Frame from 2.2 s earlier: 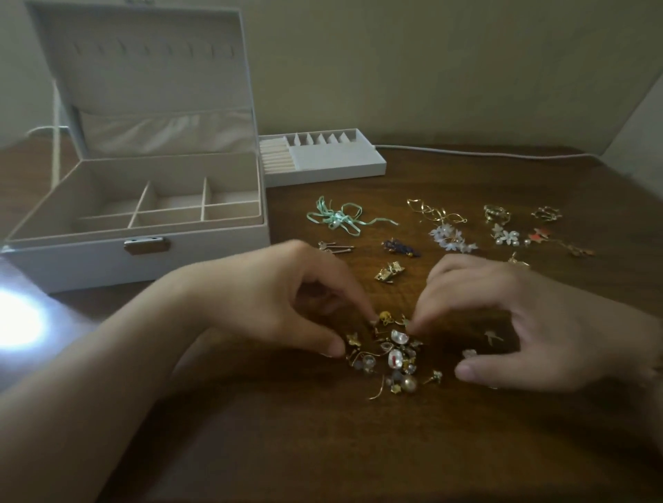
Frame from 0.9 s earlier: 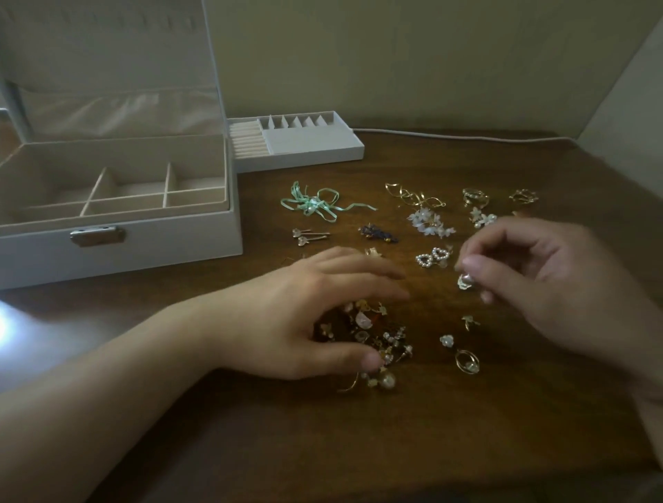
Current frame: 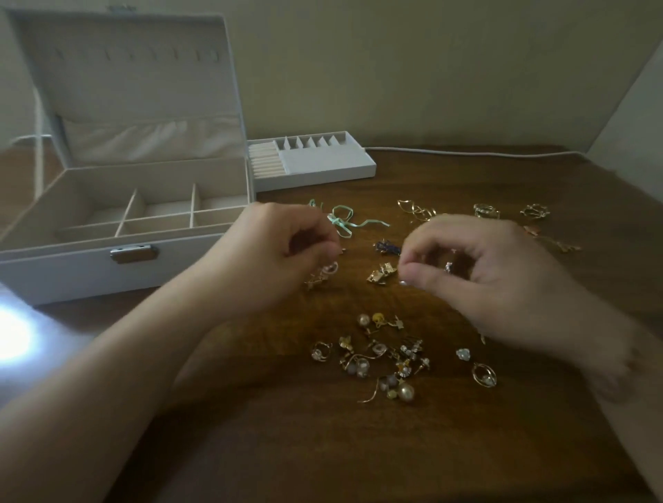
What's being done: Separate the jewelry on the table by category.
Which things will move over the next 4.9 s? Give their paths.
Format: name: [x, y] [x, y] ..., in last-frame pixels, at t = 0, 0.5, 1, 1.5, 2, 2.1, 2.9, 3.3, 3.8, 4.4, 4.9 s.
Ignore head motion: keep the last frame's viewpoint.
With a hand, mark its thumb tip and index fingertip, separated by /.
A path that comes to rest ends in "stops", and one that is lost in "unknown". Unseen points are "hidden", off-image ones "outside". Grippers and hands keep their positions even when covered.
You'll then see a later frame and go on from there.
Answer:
white rose earring: [450, 267] [450, 267] [450, 267] [450, 267] [450, 267] [450, 267] [450, 267] [484, 303] [445, 375] [459, 369] [459, 369]
pink crystal drop earring: [329, 270] [318, 310] hidden hidden hidden hidden [313, 308] stops
pink crystal drop earring: [314, 279] [307, 306] hidden hidden hidden hidden [300, 309] stops
small gold bow earring: [486, 336] [485, 336] [485, 336] [436, 319] [393, 303] stops
crystal stud earring: [463, 354] [463, 354] [463, 354] [463, 354] [463, 354] [463, 354] [463, 354] [463, 354] [463, 354] [457, 336] hidden
left hand: [339, 249]/[342, 255] [321, 285]/[320, 295] [337, 321]/[340, 318] [367, 320]/[382, 304] [374, 340]/[395, 320] [375, 341]/[396, 326] [328, 275]/[338, 270] [340, 289]/[352, 286] [343, 292]/[355, 288] [355, 303]/[364, 300] [351, 298]/[363, 297]
right hand: [400, 268]/[396, 276] [318, 296]/[316, 285] [495, 343]/[470, 326] [407, 291]/[398, 287] [397, 323]/[389, 312] [393, 326]/[386, 318] [505, 247]/[496, 235] [472, 308]/[466, 300] [441, 379]/[428, 371] [460, 344]/[444, 340] [427, 352]/[412, 339]

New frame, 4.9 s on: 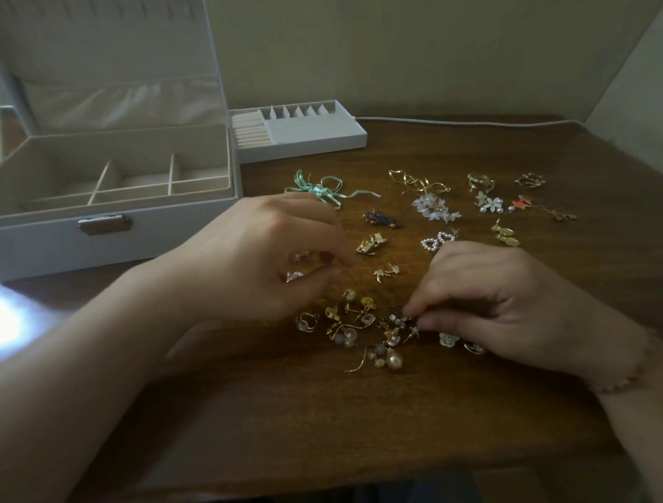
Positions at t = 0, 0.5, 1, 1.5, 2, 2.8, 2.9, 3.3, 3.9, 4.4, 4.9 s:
pearl earring: [349, 296] [349, 296] [349, 296] [349, 296] [349, 296] [418, 214] [412, 222] [456, 230] [512, 241] [553, 249] [530, 260]
pearl earring: [395, 361] [395, 361] [395, 361] [395, 361] [395, 361] [395, 361] [395, 361] hidden hidden hidden [539, 260]
left hand: [337, 266]/[350, 266] [334, 262]/[344, 261] [338, 270]/[344, 257] [350, 272]/[357, 274] [297, 213]/[318, 210] [314, 308]/[342, 293] [302, 303]/[333, 294] [303, 290]/[328, 280] [339, 293]/[362, 287] [446, 384]/[465, 276] [458, 403]/[477, 298]
right hand: [416, 320]/[400, 307] [423, 307]/[417, 297] [570, 194]/[576, 188] [548, 230]/[544, 222] [353, 289]/[314, 280] [426, 211]/[419, 205] [420, 222]/[413, 218] [375, 355]/[370, 333] [415, 372]/[385, 360] [548, 260]/[546, 239] [529, 275]/[522, 252]

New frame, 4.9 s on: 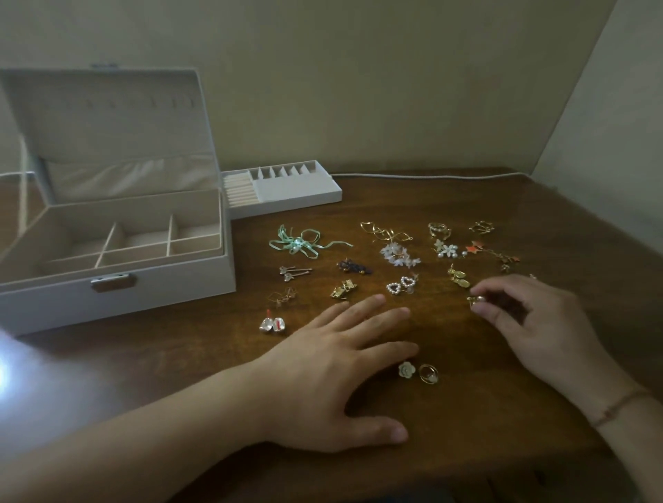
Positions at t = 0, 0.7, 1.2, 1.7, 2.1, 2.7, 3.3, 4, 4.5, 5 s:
gold oval earring: [429, 374] [429, 374] [429, 374] [413, 382] [410, 381] [328, 312] hidden hidden [468, 299] [468, 299]
gold oval earring: hidden hidden hidden [303, 374] [313, 347] [328, 308] hidden hidden [455, 299] [455, 299]
pearl earring: [473, 300] [406, 300] [396, 311] stops
pearl earring: [481, 300] [440, 304] [411, 308] stops
beaded gold hook earring: [317, 376] [317, 376] [317, 376] [317, 376] [317, 376] [317, 376] [317, 376] [317, 385] [305, 388] [304, 387]
left hand: [409, 426]/[425, 336] [372, 403]/[379, 351] [354, 419]/[376, 347] [307, 391]/[313, 365] [300, 368]/[307, 364] [315, 308]/[324, 312] [325, 345]/[347, 334] [314, 380]/[327, 365] [302, 367]/[317, 366] [290, 358]/[307, 364]
right hand: [475, 313]/[467, 294] [401, 308]/[389, 295] [396, 380]/[384, 362] [423, 398]/[396, 377] [411, 401]/[397, 387] [325, 317]/[327, 308] [457, 281]/[455, 284] [361, 378]/[348, 358] [348, 394]/[345, 377] [373, 346]/[355, 332]

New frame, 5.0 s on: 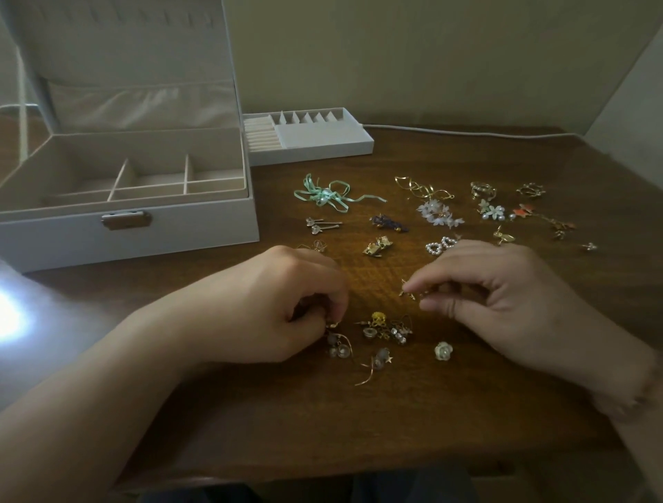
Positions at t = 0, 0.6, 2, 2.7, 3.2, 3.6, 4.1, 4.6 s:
yellow flower earring: [378, 318] [378, 318] [601, 231] hidden hidden [578, 263] stops
left hand: [324, 314]/[343, 322] [324, 319]/[340, 332] [295, 262]/[332, 272] [310, 280]/[350, 292] [363, 351]/[382, 331] [341, 351]/[348, 349] [338, 302]/[354, 307] [334, 305]/[374, 306]
right hand: [423, 306]/[400, 290] [427, 321]/[397, 303] [596, 236]/[590, 210] [567, 265]/[553, 260] [525, 274]/[506, 260] [420, 326]/[406, 319] [439, 242]/[435, 239] [383, 321]/[392, 317]

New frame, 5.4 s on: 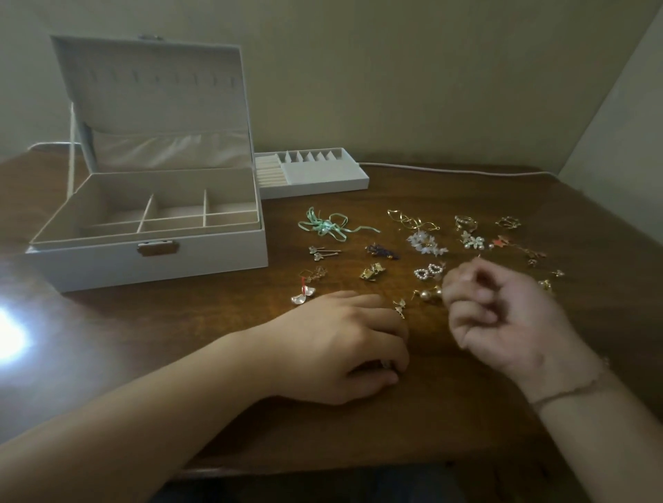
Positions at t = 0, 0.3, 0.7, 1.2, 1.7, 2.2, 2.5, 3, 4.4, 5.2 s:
beaded gold hook earring: [375, 368] [375, 368] [375, 368] [375, 368] [375, 368] [375, 368] [375, 368] [375, 368] [375, 368] [220, 356]
beaded gold hook earring: hidden hidden hidden hidden hidden hidden [217, 331] [215, 328] [219, 326] [232, 282]
bunch of small gold and crystal studs: hidden hidden [313, 323] [275, 325] [234, 327] hidden hidden hidden [306, 333] [306, 333]
round crystal drop earrings: [326, 360] [312, 366] [221, 348] [222, 342] [220, 349] [218, 356] stops
left hand: [393, 372]/[400, 365] [326, 375]/[337, 368] [236, 356]/[248, 354] [185, 217]/[213, 222] [214, 318]/[229, 308] [221, 329]/[229, 319] [223, 321]/[227, 317] [205, 323]/[215, 310] [216, 315]/[223, 311] [203, 372]/[190, 357]
right hand: [468, 258]/[481, 270] [389, 277]/[415, 304] [302, 326]/[275, 331] [200, 352]/[195, 325] [219, 331]/[218, 321] [223, 339]/[222, 337] [227, 347]/[228, 345] [210, 424]/[217, 403] [289, 316]/[289, 305] [234, 281]/[232, 277]

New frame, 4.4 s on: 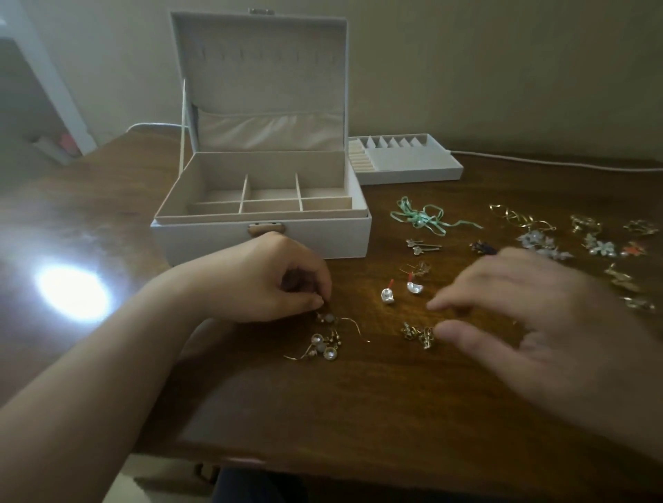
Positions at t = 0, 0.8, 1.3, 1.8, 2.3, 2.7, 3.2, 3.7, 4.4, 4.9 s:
white rose earring: hidden hidden hidden [304, 298] [309, 296] hidden hidden hidden [485, 350] [485, 350]
beaded gold hook earring: [316, 347] [311, 346] [320, 312] [455, 226] [605, 334] [592, 338] [598, 345] [604, 353] hidden hidden
beaded gold hook earring: [328, 317] [354, 273] [334, 275] [446, 196] [580, 313] [582, 316] [585, 320] [587, 323] [588, 335] [597, 344]
left hand: [322, 305]/[333, 302] [319, 364]/[309, 348] [308, 302]/[307, 298] [327, 250]/[337, 225] [315, 312]/[328, 302] [424, 329]/[435, 316] [548, 344]/[565, 349] [530, 371]/[529, 363] [361, 334]/[374, 310] [318, 336]/[347, 305]
right hand: [436, 318]/[423, 304] [360, 273]/[351, 267] [348, 270]/[329, 267] [452, 196]/[453, 187] [610, 315]/[577, 298] [589, 347]/[572, 328] [588, 358]/[559, 325] [597, 370]/[591, 346] [591, 364]/[577, 321] [599, 323]/[595, 313]

